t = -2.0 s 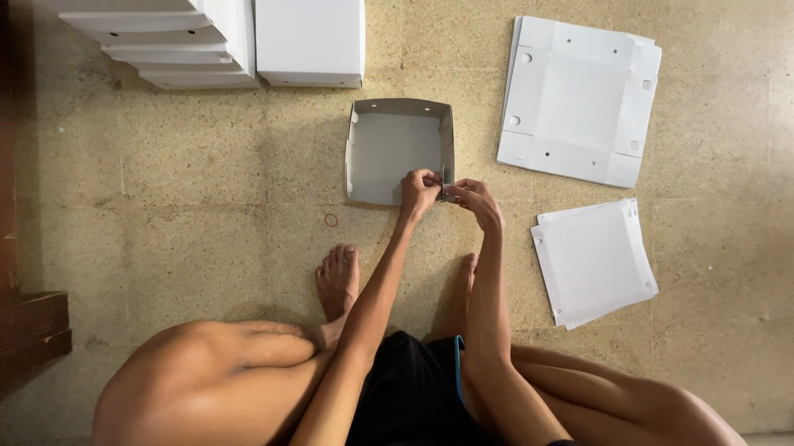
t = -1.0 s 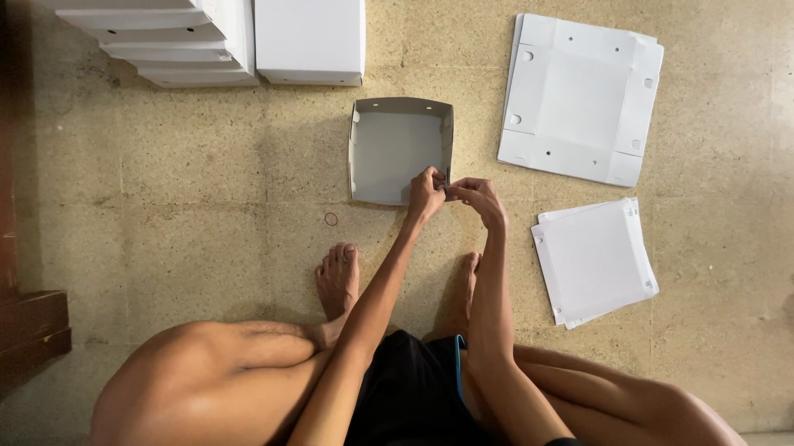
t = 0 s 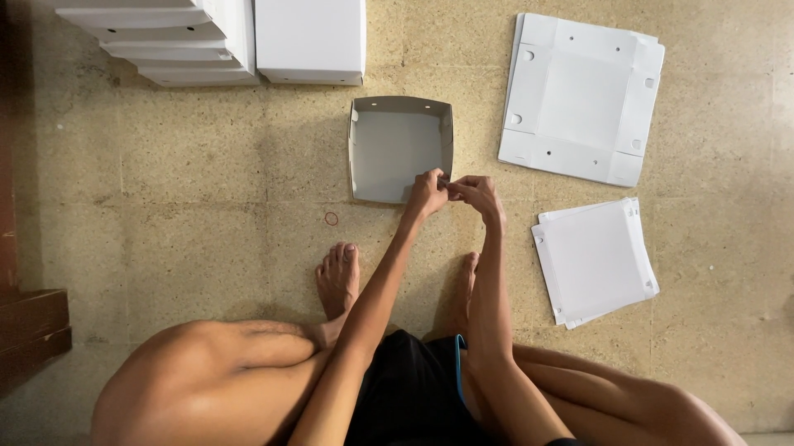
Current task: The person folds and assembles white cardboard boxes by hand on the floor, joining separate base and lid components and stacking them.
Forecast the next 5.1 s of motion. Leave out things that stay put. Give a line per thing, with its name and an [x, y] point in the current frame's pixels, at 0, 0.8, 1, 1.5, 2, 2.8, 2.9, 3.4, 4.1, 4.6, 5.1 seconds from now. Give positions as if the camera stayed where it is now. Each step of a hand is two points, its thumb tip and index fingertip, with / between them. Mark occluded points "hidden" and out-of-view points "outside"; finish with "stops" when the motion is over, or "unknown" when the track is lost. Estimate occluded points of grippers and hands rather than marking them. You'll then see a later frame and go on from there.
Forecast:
deep white cardboard box base: [399, 150] [433, 188] [431, 195] [425, 177] [373, 157] [265, 148] [258, 147] [258, 152] [242, 128] stops
shallow white cardboard box lid: [597, 260] [597, 260] [597, 260] [597, 260] [597, 260] [597, 260] [597, 260] [597, 260] [597, 260] [569, 218] [554, 223]
left hand: [445, 188]/[447, 183] [402, 158]/[383, 136] [400, 163]/[392, 160] [387, 142]/[382, 142] [327, 174]/[314, 119] [198, 162]/[192, 118] [193, 163]/[184, 118] [253, 146]/[242, 125] [528, 225]/[553, 214] [599, 227]/[603, 194] [592, 225]/[599, 195]
right hand: [447, 186]/[449, 188] [481, 170]/[482, 160] [478, 167]/[479, 161] [458, 179]/[483, 161] [407, 145]/[420, 146] [301, 162]/[314, 132] [294, 161]/[306, 129] [396, 153]/[397, 138] [677, 249]/[680, 238] [661, 265]/[695, 271] [650, 276]/[670, 283]

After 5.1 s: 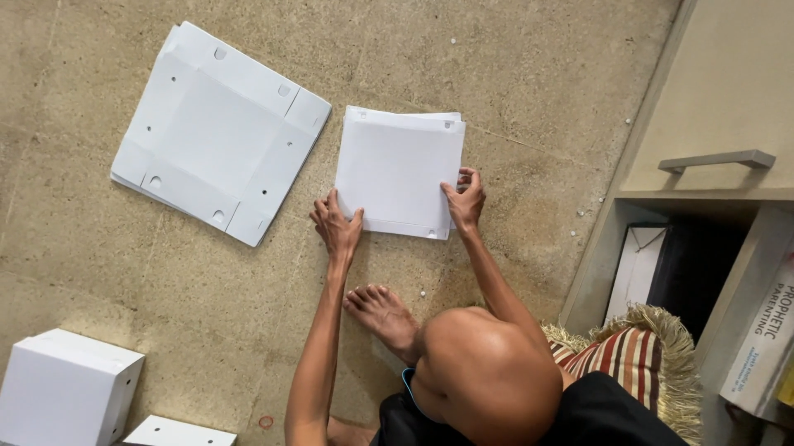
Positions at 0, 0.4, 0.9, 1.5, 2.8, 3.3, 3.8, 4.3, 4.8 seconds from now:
shallow white cardboard box lid: [398, 175] [404, 179] [398, 188] [277, 259] [277, 268] [285, 267] [293, 263] stops
left hand: [361, 212]/[335, 192] [354, 205]/[334, 185] [387, 289]/[365, 237] [100, 370]/[108, 365] [137, 385]/[102, 393] [130, 386]/[133, 382] [155, 367]/[168, 359] [134, 378]/[150, 368] [138, 371]/[151, 364]
right hand: [443, 184]/[461, 170] [445, 192]/[459, 175] [401, 210]/[417, 183] [277, 303]/[274, 267] [122, 364]/[117, 358] [133, 381]/[130, 375] [135, 382]/[137, 377] [138, 381]/[138, 376] [147, 377]/[145, 373]

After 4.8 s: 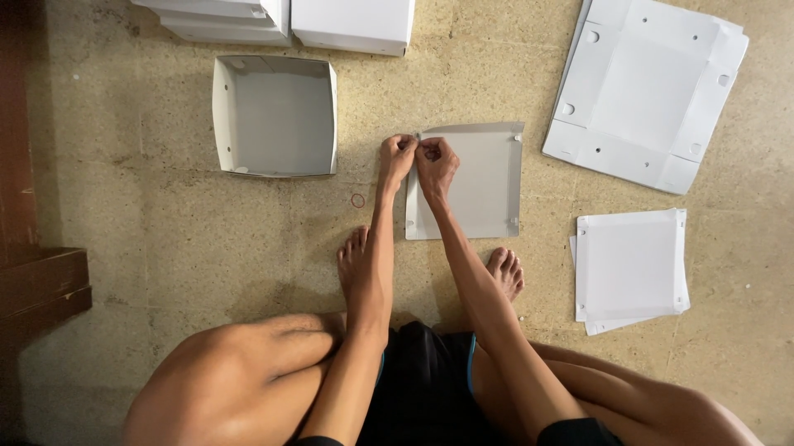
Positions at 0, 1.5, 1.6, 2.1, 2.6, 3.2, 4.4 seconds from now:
shallow white cardboard box lid: [464, 181] [465, 180] [465, 182] [465, 181] [466, 182] [466, 173] [460, 152]
left hand: [419, 137]/[421, 141] [412, 138]/[414, 136] [416, 139]/[415, 137] [416, 136]/[415, 141] [416, 143]/[416, 144] [418, 133]/[420, 127] [400, 159]/[399, 151]
right hand: [419, 148]/[421, 145] [419, 138]/[418, 135] [420, 138]/[418, 135] [422, 136]/[421, 142] [418, 142]/[419, 145] [427, 129]/[427, 122] [402, 184]/[408, 185]

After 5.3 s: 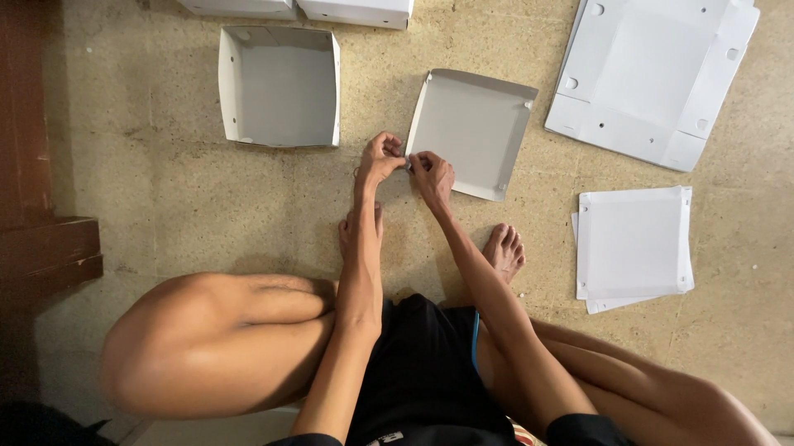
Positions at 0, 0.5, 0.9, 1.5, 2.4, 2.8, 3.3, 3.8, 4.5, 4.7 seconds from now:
left hand: [403, 161]/[400, 146] [416, 157]/[410, 143] [419, 156]/[414, 141] [418, 166]/[409, 148] [417, 170]/[409, 154] [425, 167]/[412, 156] [413, 171]/[413, 159] [441, 154]/[435, 126] [489, 172]/[506, 130] [506, 140]/[518, 95]
right hand: [410, 156]/[413, 161] [416, 152]/[424, 155] [423, 160]/[428, 157] [417, 171]/[419, 163] [419, 179]/[419, 168] [423, 177]/[418, 171] [415, 177]/[415, 172] [495, 140]/[499, 132] [523, 113]/[529, 101] [525, 105]/[525, 102]

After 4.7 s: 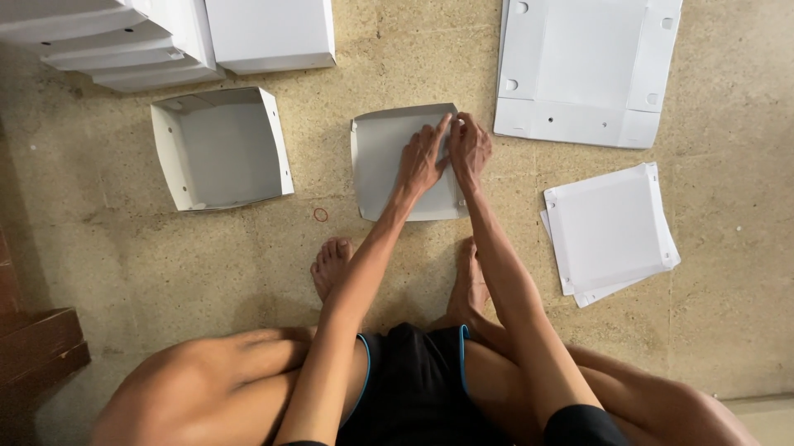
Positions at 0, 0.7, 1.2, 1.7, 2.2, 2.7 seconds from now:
shallow white cardboard box lid: [408, 162] [397, 168] [392, 167] [393, 166] [392, 163] [387, 156]
left hand: [447, 157]/[446, 113] [453, 130]/[449, 116] [439, 128]/[442, 114] stops
right hand: [456, 121]/[456, 117] [445, 150]/[453, 141] [441, 154]/[444, 127] [451, 218]/[454, 158] [442, 217]/[450, 178] [426, 211]/[440, 185]

